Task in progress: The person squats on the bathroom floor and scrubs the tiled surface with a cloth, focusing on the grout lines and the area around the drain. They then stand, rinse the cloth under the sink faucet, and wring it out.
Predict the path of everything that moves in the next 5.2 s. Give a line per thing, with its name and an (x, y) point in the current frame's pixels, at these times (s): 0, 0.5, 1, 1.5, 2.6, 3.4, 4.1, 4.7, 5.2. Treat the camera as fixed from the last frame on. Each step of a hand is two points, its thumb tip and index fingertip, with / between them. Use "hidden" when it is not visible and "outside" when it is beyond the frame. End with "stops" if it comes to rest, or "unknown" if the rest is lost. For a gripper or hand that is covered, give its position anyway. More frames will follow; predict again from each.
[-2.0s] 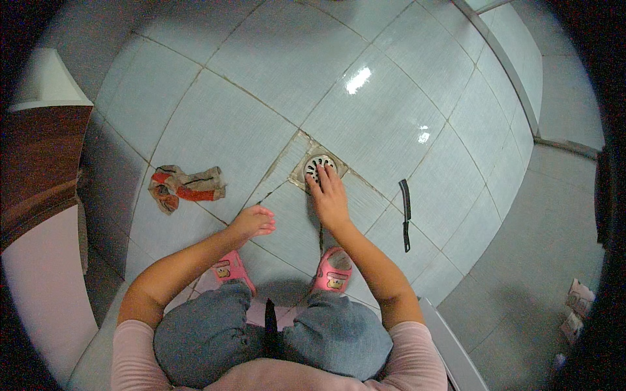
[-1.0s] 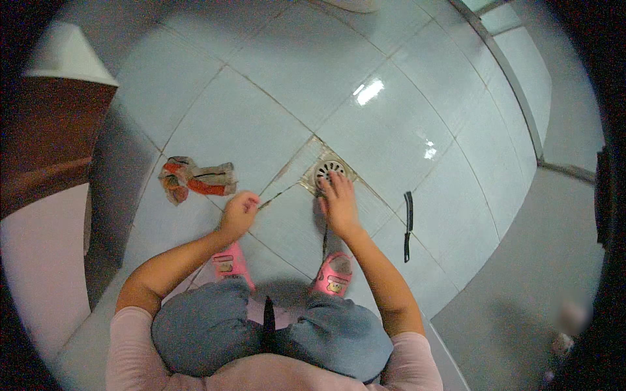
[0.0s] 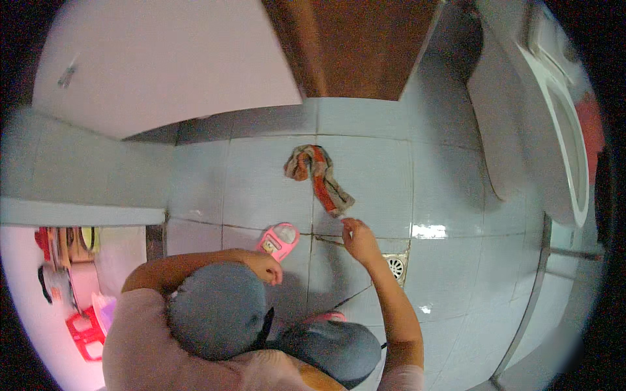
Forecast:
gray and orange cloth: (319, 174) (319, 174) (354, 153) (350, 130) (188, 170) (193, 131) (187, 152) (179, 209) (179, 173)
left hand: (274, 275)/(281, 273) (285, 232)/(294, 215) (351, 168)/(360, 142) (357, 108)/(364, 94) (189, 144)/(188, 132) (195, 109)/(196, 97) (187, 140)/(188, 130) (185, 189)/(183, 173) (174, 145)/(176, 140)
right hand: (348, 226)/(346, 218) (319, 261)/(317, 255) (338, 343)/(336, 341) (334, 332)/(329, 329) (321, 313)/(318, 315) (326, 308)/(326, 308) (319, 299)/(319, 301) (302, 293)/(300, 293) (312, 289)/(310, 291)

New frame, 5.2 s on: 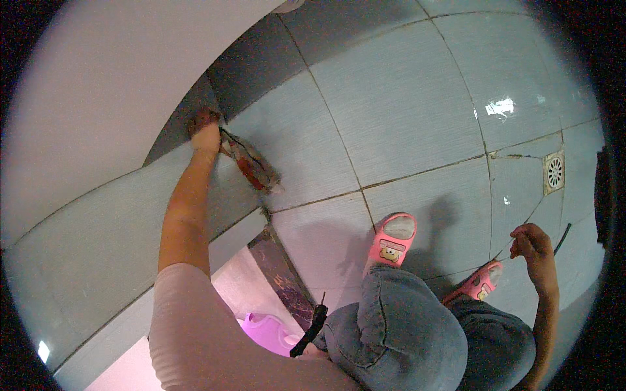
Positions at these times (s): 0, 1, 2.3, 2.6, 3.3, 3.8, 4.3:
gray and orange cloth: (243, 158) (256, 162) (290, 197) (300, 204) (317, 230) (332, 234) (336, 236)
left hand: (212, 130)/(211, 123) (239, 163)/(239, 139) (271, 169)/(258, 161) (281, 197)/(271, 195) (290, 220)/(275, 210) (294, 224)/(276, 224) (303, 227)/(285, 225)
right hand: (519, 235)/(514, 237) (505, 229)/(499, 229) (503, 221)/(498, 221) (503, 224)/(499, 222) (504, 219)/(499, 217) stops

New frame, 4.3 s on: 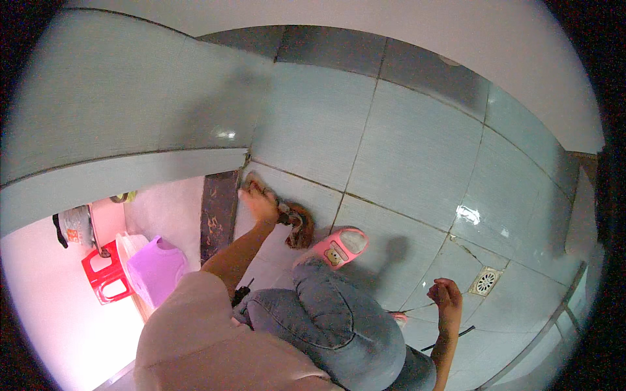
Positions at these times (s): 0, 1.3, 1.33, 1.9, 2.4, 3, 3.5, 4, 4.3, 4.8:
gray and orange cloth: (291, 216) (420, 182) (415, 171) (449, 239) (450, 280) (436, 296) (451, 314) (504, 288) (510, 280) (507, 270)
left hand: (269, 190)/(255, 179) (395, 192)/(402, 175) (390, 180)/(396, 161) (427, 255)/(437, 240) (373, 259)/(377, 252) (372, 319)/(363, 314) (454, 325)/(478, 316) (515, 270)/(516, 266) (519, 266)/(526, 267) (519, 245)/(523, 255)
right hand: (438, 285)/(435, 281) (451, 192)/(453, 176) (449, 183)/(450, 168) (472, 240)/(474, 228) (454, 273)/(482, 268) (454, 301)/(467, 292) (472, 323)/(466, 311) (497, 322)/(502, 314) (500, 309)/(510, 305) (495, 304)/(507, 299)

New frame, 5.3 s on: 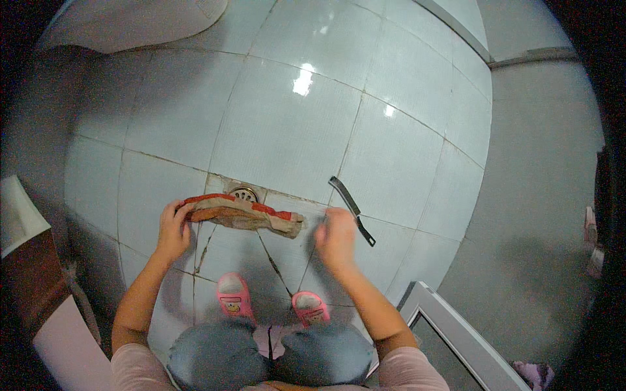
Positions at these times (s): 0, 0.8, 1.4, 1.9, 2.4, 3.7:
gray and orange cloth: (243, 214) (231, 210) (231, 210) (231, 210) (231, 210) (226, 209)
narrow black cleaning brush: (353, 209) (286, 232) (234, 239) hidden hidden hidden
left hand: (185, 223)/(192, 206) (251, 238)/(254, 233) (266, 251)/(275, 242) unknown
right hand: (324, 229)/(325, 214) (313, 253)/(313, 243) (281, 265)/(271, 250) (257, 254)/(248, 246) (315, 240)/(309, 235) (294, 221)/(293, 207)

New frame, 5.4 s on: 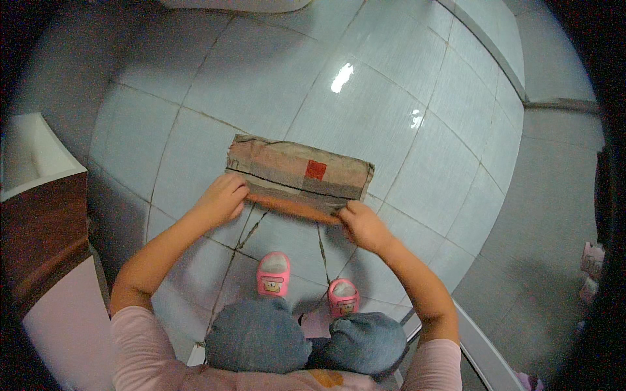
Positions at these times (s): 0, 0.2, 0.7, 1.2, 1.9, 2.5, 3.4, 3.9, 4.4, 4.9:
gray and orange cloth: (297, 180) (296, 189) (296, 191) (294, 188) (283, 207) (285, 210) (455, 125) (407, 191) (405, 181) (454, 137)
left hand: (242, 203)/(244, 195) (232, 229)/(234, 221) (233, 204)/(233, 199) (238, 149)/(242, 140) (237, 194)/(238, 183) (254, 207)/(258, 195) (396, 130)/(395, 125) (396, 150)/(406, 140) (393, 154)/(397, 146) (384, 172)/(386, 165)
right hand: (346, 224)/(344, 215) (339, 239)/(335, 231) (343, 220)/(344, 212) (361, 172)/(364, 162) (334, 221)/(332, 210) (323, 221)/(321, 209) (463, 151)/(469, 137) (379, 189)/(384, 176) (423, 199)/(421, 182) (475, 160)/(483, 158)

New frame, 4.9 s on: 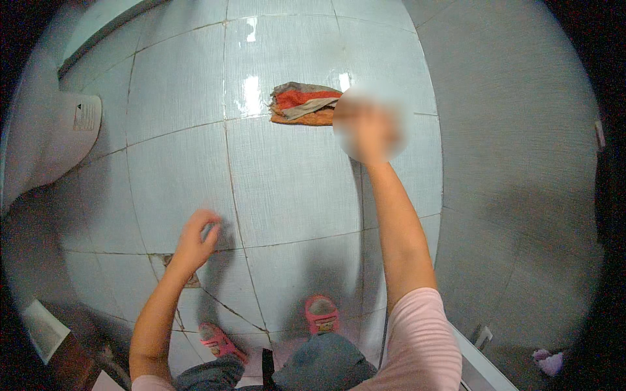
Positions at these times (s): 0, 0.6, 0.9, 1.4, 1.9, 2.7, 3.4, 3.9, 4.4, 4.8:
gray and orange cloth: (315, 105) (227, 211) (301, 227) (291, 215) (396, 209) (255, 258) (295, 275) (228, 286) (215, 260) (310, 276)
left hand: (215, 229)/(215, 221) (239, 271)/(241, 262) (206, 300)/(207, 290) (196, 323)/(197, 316) (180, 331)/(182, 324) (177, 314)/(166, 295) (181, 322)/(152, 286) stops
right hand: (358, 110)/(371, 98) (220, 234)/(216, 212) (308, 220)/(299, 216) (273, 220)/(273, 204) (398, 198)/(400, 193) (267, 255)/(279, 247) (294, 281)/(313, 272) (232, 290)/(240, 268) (217, 274)/(225, 259) (304, 279)/(319, 265)

